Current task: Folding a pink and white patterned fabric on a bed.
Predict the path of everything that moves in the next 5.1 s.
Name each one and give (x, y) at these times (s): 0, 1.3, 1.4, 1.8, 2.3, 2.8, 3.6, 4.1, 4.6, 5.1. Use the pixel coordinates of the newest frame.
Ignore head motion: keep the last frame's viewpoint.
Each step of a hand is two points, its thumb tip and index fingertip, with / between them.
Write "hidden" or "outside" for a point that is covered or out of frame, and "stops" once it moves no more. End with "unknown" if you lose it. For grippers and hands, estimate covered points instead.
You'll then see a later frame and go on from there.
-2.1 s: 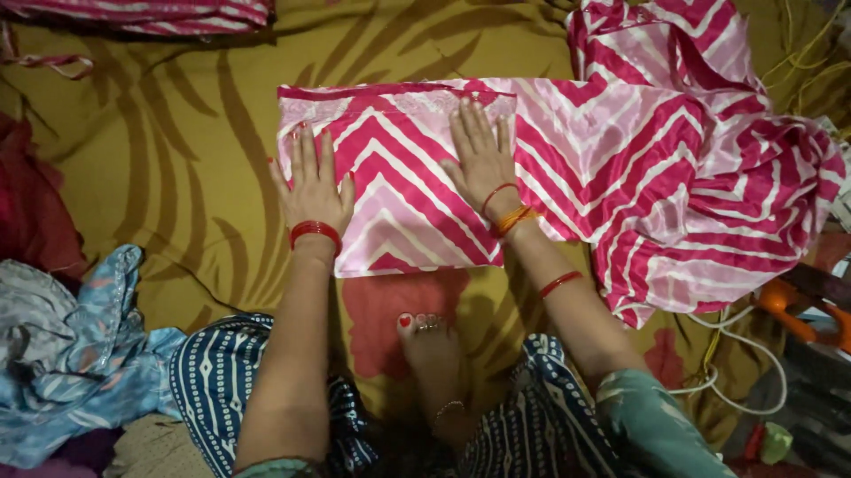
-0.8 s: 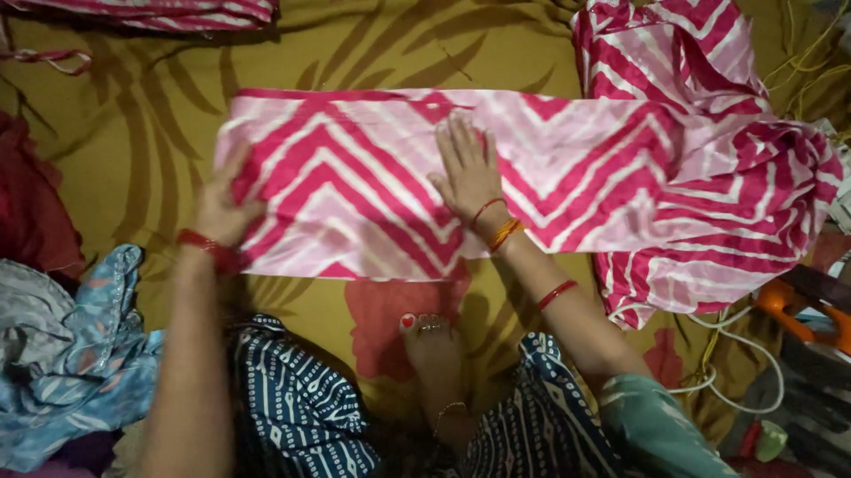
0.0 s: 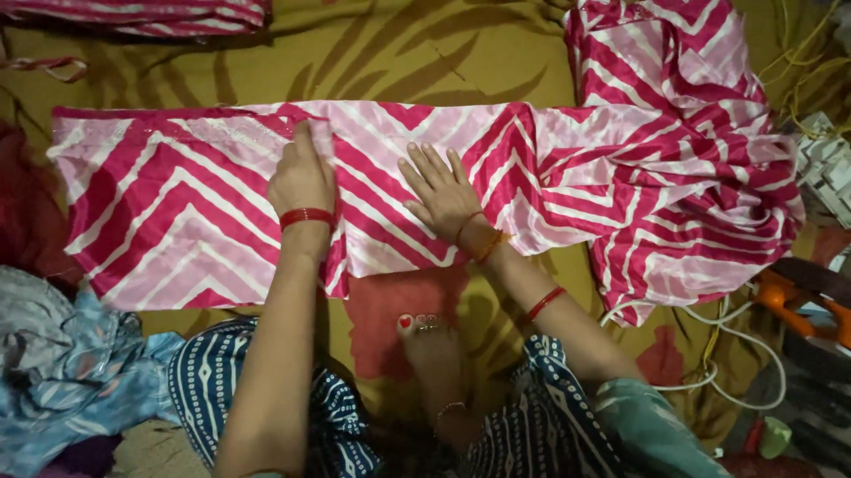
pink and white chevron fabric: (492, 173) (480, 179) (479, 178) (483, 170) (474, 170) (474, 175) (480, 177) (479, 187) stops
left hand: (322, 153)/(301, 122) (393, 176)/(381, 132) (393, 177)/(382, 131) (389, 185)/(391, 142) (390, 148)/(374, 91) (377, 154)/(378, 142) (395, 119)/(391, 86) (406, 135)/(407, 117) (407, 120)/(401, 112) (452, 126)/(447, 119)
right hand: (406, 204)/(400, 160) (552, 149)/(579, 127) (559, 147)/(564, 142) (623, 98)/(632, 90) (611, 148)/(607, 155) (608, 168)/(603, 185) (565, 172)/(575, 173) (455, 133)/(454, 110) (484, 146)/(483, 137) (485, 136)/(492, 125)

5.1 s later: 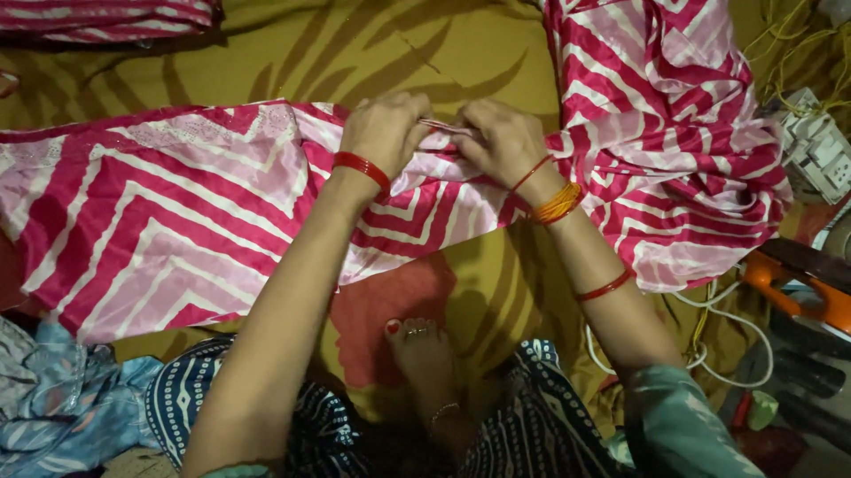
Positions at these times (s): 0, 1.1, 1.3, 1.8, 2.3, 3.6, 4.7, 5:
pink and white chevron fabric: (459, 186) (468, 165) (472, 152) (469, 165) (462, 169) (465, 160) (478, 143) (482, 138)
left hand: (425, 126)/(419, 118) (402, 137)/(397, 130) (393, 107)/(386, 96) (400, 145)/(411, 136) (390, 149)/(401, 140) (387, 143)/(383, 141) (382, 102)/(377, 92) (402, 141)/(408, 115)
right hand: (460, 135)/(467, 123) (790, 115)/(801, 101) (802, 70)/(822, 50) (481, 127)/(469, 86) (468, 129)/(473, 117) (560, 126)/(561, 60) (686, 75)/(695, 60) (578, 130)/(580, 112)

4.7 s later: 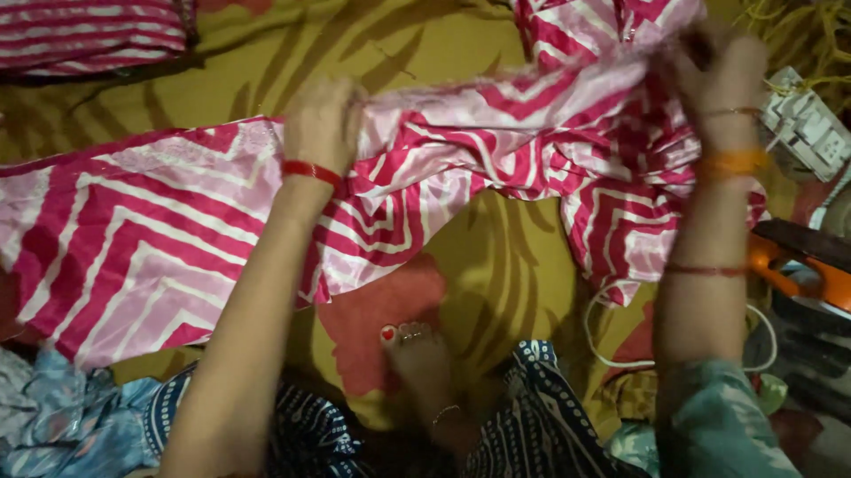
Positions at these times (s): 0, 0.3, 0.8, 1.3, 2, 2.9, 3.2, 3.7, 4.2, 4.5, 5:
pink and white chevron fabric: (459, 146) (462, 141) (461, 150) (452, 140) (452, 153) (457, 146) (456, 141) (449, 151) (452, 154) (444, 162) (444, 154)
left hand: (361, 112)/(356, 102) (384, 149)/(388, 123) (403, 211)/(397, 167) (392, 182)/(394, 175) (377, 174)/(385, 168) (350, 117)/(348, 105) (428, 220)/(427, 204) (432, 241)/(437, 228) (366, 194)/(368, 183) (340, 178)/(326, 136) (361, 190)/(338, 147)
right hand: (659, 66)/(667, 51) (557, 127)/(557, 109) (563, 199)/(567, 192) (433, 199)/(429, 167) (581, 192)/(578, 187) (628, 71)/(647, 42) (549, 176)/(545, 168) (597, 189)/(600, 178) (412, 214)/(410, 195) (448, 173)/(458, 121) (369, 174)/(355, 146)

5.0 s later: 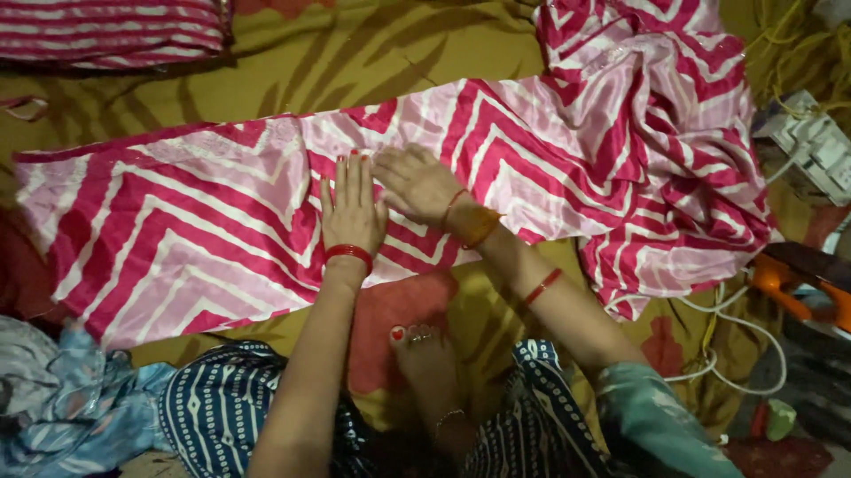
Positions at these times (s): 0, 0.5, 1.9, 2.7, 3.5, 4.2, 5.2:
pink and white chevron fabric: (465, 166) (466, 167) (458, 171) (464, 168) (457, 174) (458, 176) (541, 172)
left hand: (383, 198)/(363, 156) (384, 201)/(357, 156) (381, 200)/(358, 155) (378, 201)/(358, 156) (247, 220)/(213, 191) (87, 246)/(53, 243) (347, 227)/(335, 184)
right hand: (391, 183)/(379, 155) (377, 196)/(362, 151) (534, 98)/(542, 92) (472, 141)/(490, 89) (390, 205)/(389, 159) (394, 207)/(393, 163) (471, 158)/(470, 147)

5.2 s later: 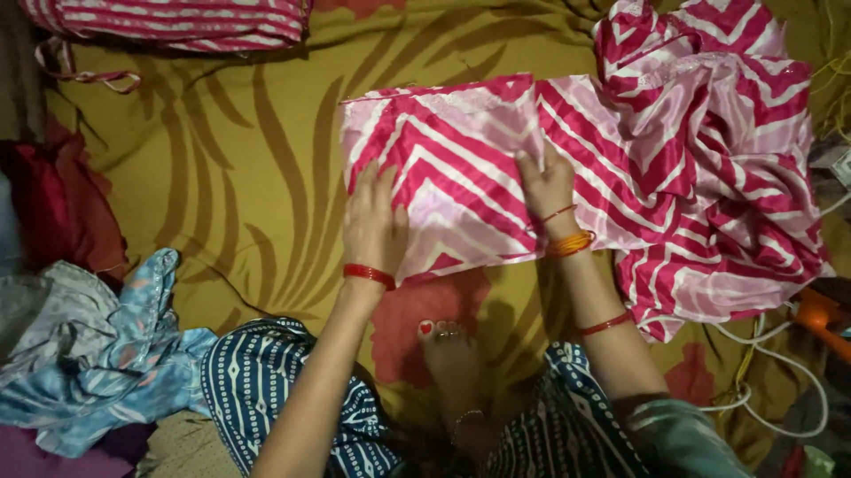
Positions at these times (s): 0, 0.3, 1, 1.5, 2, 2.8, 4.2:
pink and white chevron fabric: (592, 173) (600, 169) (609, 169) (615, 167) (610, 171) (600, 165) (502, 180)
left hand: (396, 209)/(390, 166) (429, 204)/(421, 163) (416, 185)/(382, 143) (420, 116)/(413, 87) (391, 116)/(377, 96) (396, 213)/(390, 152) (411, 181)/(395, 139)
right hand: (519, 155)/(519, 145) (554, 158)/(561, 162) (572, 159)/(593, 159) (506, 207)/(506, 185) (416, 276)/(403, 265) (518, 176)/(535, 140) (520, 188)/(529, 159)

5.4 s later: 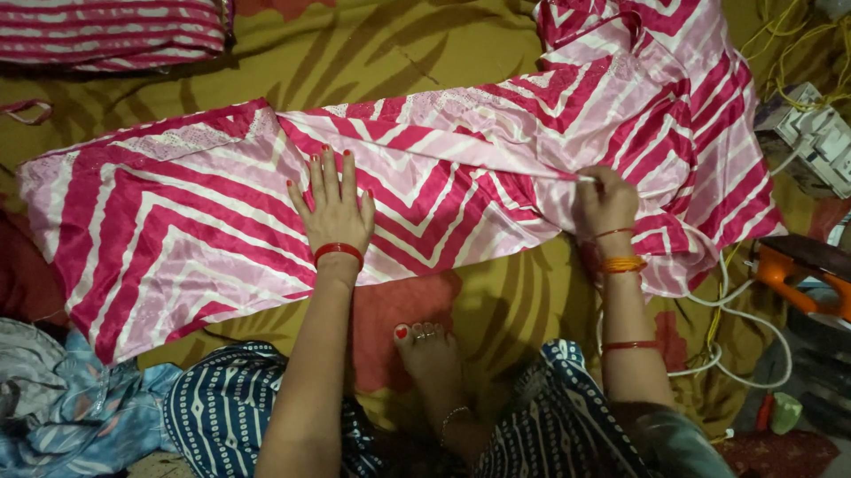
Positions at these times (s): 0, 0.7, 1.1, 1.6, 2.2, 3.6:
right hand: (583, 179)/(582, 173) (608, 61)/(607, 57) (574, 62)/(582, 52) (459, 183)/(465, 139) (571, 186)/(577, 189) (399, 182)/(396, 133)

